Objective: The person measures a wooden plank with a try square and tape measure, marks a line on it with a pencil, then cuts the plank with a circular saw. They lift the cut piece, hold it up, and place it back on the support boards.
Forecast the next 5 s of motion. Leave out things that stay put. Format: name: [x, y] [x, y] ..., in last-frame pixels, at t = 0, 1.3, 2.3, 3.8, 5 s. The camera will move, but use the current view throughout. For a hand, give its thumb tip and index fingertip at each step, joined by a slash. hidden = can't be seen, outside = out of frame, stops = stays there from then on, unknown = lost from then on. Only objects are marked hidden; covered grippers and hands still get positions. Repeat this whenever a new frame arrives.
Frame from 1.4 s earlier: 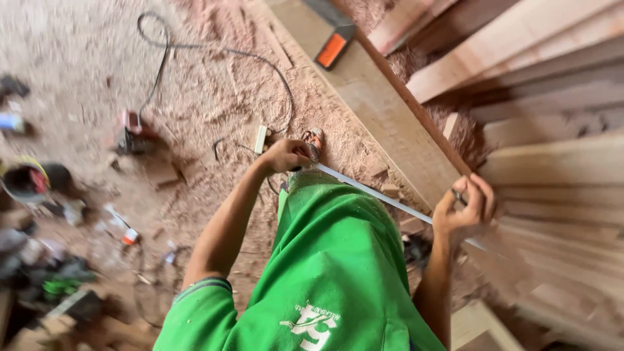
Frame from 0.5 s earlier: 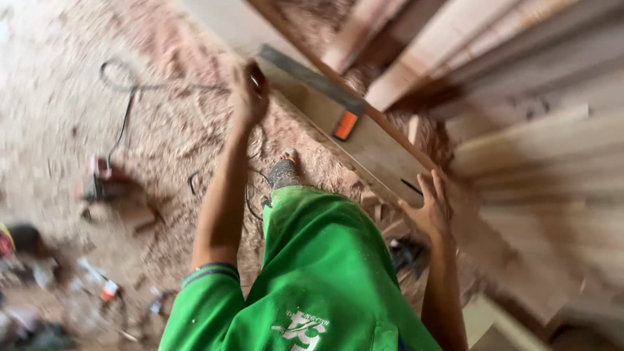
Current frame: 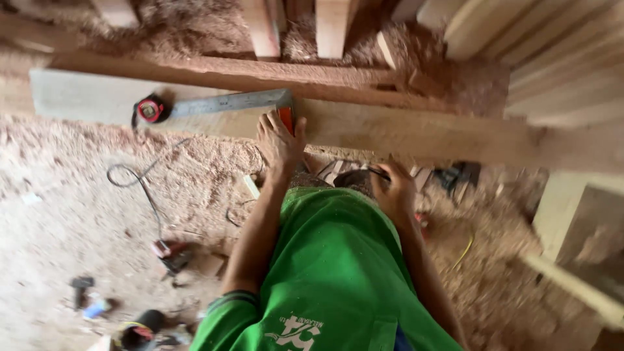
try square with orange handle: [246, 101] [307, 110] [309, 100] [223, 120] [19, 78]
black pencil: [378, 174] [328, 150] [328, 126] hidden hidden
left hand: [303, 116]/[275, 107] [286, 167]/[311, 140] [282, 169]/[307, 140] [264, 170]/[245, 155] [46, 64]/[13, 59]
right hand: [371, 167]/[375, 160] [307, 147]/[299, 149] [319, 126]/[319, 137] [476, 350]/[583, 285] [371, 155]/[368, 123]

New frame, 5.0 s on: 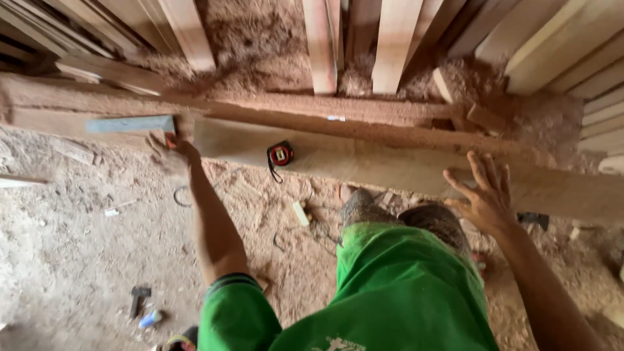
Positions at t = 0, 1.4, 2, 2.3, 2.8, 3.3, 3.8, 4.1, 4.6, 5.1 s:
black circular saw: [531, 220] [531, 220] [531, 220] [531, 220] [544, 241] [538, 340] [555, 350] outside [580, 265] [562, 249]
left hand: [167, 116]/[146, 113] [494, 210]/[499, 173] [480, 210]/[476, 157] [461, 213]/[461, 161] [476, 207]/[479, 156] [421, 195]/[412, 140] [467, 208]/[473, 139] [534, 212]/[546, 140] [553, 189]/[540, 135] [564, 189]/[549, 141]
right hand: [444, 201]/[443, 170] [492, 271]/[492, 257] [546, 232]/[540, 230] [538, 217]/[536, 216] [538, 238]/[535, 234] [538, 330]/[531, 322] outside/[573, 348] outside [618, 321]/outside [600, 301]/[604, 300]

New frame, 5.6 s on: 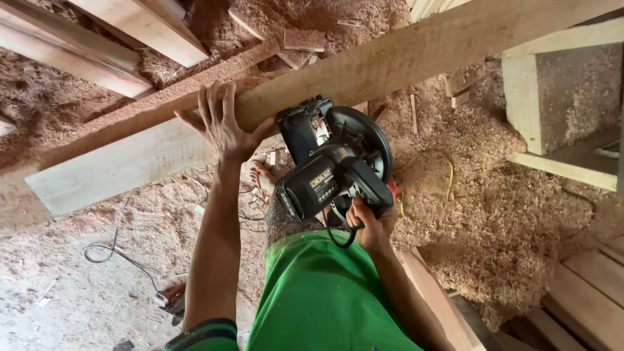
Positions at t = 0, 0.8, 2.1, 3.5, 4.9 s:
black circular saw: [334, 164] [333, 166] [333, 163] [328, 149] [316, 130]
left hand: [279, 114]/[230, 74] [278, 127]/[234, 87] [278, 127]/[234, 90] [274, 119]/[235, 89] [273, 118]/[232, 84]
right hand: [356, 202]/[359, 200] [351, 205]/[355, 199] [352, 201]/[355, 194] [347, 181]/[350, 175] [337, 154]/[340, 148]

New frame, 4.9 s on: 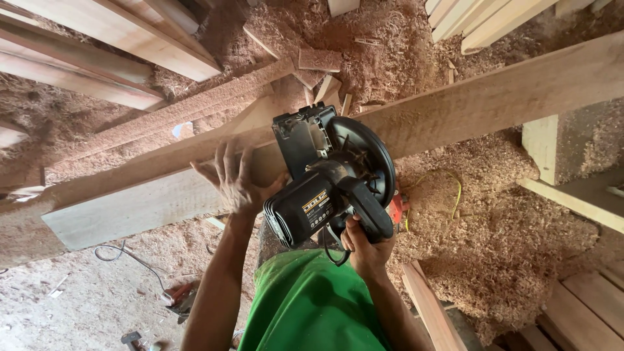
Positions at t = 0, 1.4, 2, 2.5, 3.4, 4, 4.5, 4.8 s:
black circular saw: [330, 177] [449, 171] [417, 155] [405, 149] stops
wooden plank with pale grey end: [268, 161] [206, 191] [134, 231] [193, 221] [190, 192] [187, 183] stops
sawn wooden plank piece with knot: hidden [419, 79] [419, 79] [366, 64] [445, 217] outside outside outside
left hand: [288, 172]/[250, 144] [259, 164]/[229, 147] [145, 189]/[127, 174] [227, 189]/[198, 176] [267, 163]/[244, 145] [167, 342]/[204, 317] outside outside
right hand: [351, 221]/[354, 217] [453, 156]/[458, 147] [404, 138]/[408, 124] [349, 68]/[339, 74] [432, 220]/[410, 220] [279, 341]/[276, 305] outside outside

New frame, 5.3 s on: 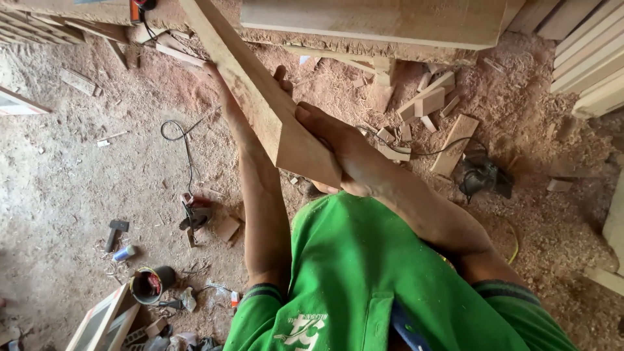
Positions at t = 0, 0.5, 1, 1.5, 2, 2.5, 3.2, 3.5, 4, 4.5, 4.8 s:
sawn wooden plank piece with knot: [263, 93] [273, 97] [261, 90] [256, 82] [271, 66] [336, 78] [476, 53] [434, 3] outside outside outside
left hand: [207, 74]/[248, 62] [222, 70]/[243, 51] [237, 95]/[258, 77] [216, 80]/[238, 63] [248, 77]/[272, 55] [282, 12]/[298, 15] outside outside outside outside outside
right hand: [306, 111]/[281, 115] [320, 110]/[304, 110] [299, 180]/[291, 103] [271, 173]/[262, 135] [298, 151]/[300, 132] [436, 153]/[440, 135] outside outside outside outside outside

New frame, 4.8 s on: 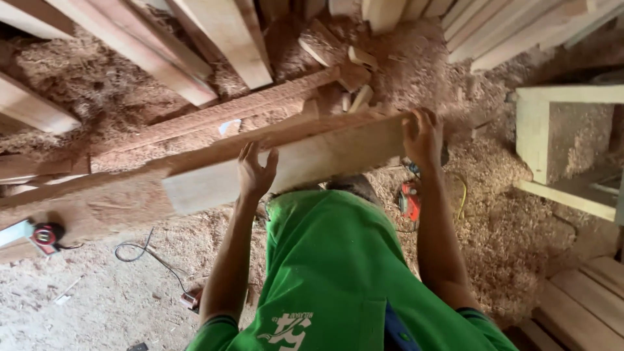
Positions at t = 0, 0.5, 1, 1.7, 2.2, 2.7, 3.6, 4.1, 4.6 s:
wooden plank with pale grey end: [293, 163] [304, 169] [290, 179] [287, 192] [282, 239] [285, 247] [277, 236] [272, 245] [271, 247]
left hand: [276, 149]/[269, 135] [356, 199]/[350, 184] [343, 196]/[329, 186] [312, 208]/[344, 176] [323, 257]/[326, 229] [279, 266]/[306, 235] [293, 272]/[263, 249] [293, 282]/[263, 259] [276, 286]/[269, 252]
right hand: [403, 111]/[411, 95] [420, 145]/[422, 139] [430, 160]/[417, 146] [408, 232]/[415, 216] [389, 317]/[400, 302] [379, 314]/[381, 295] [368, 250]/[362, 270] [368, 271]/[372, 295] [371, 271]/[350, 266]

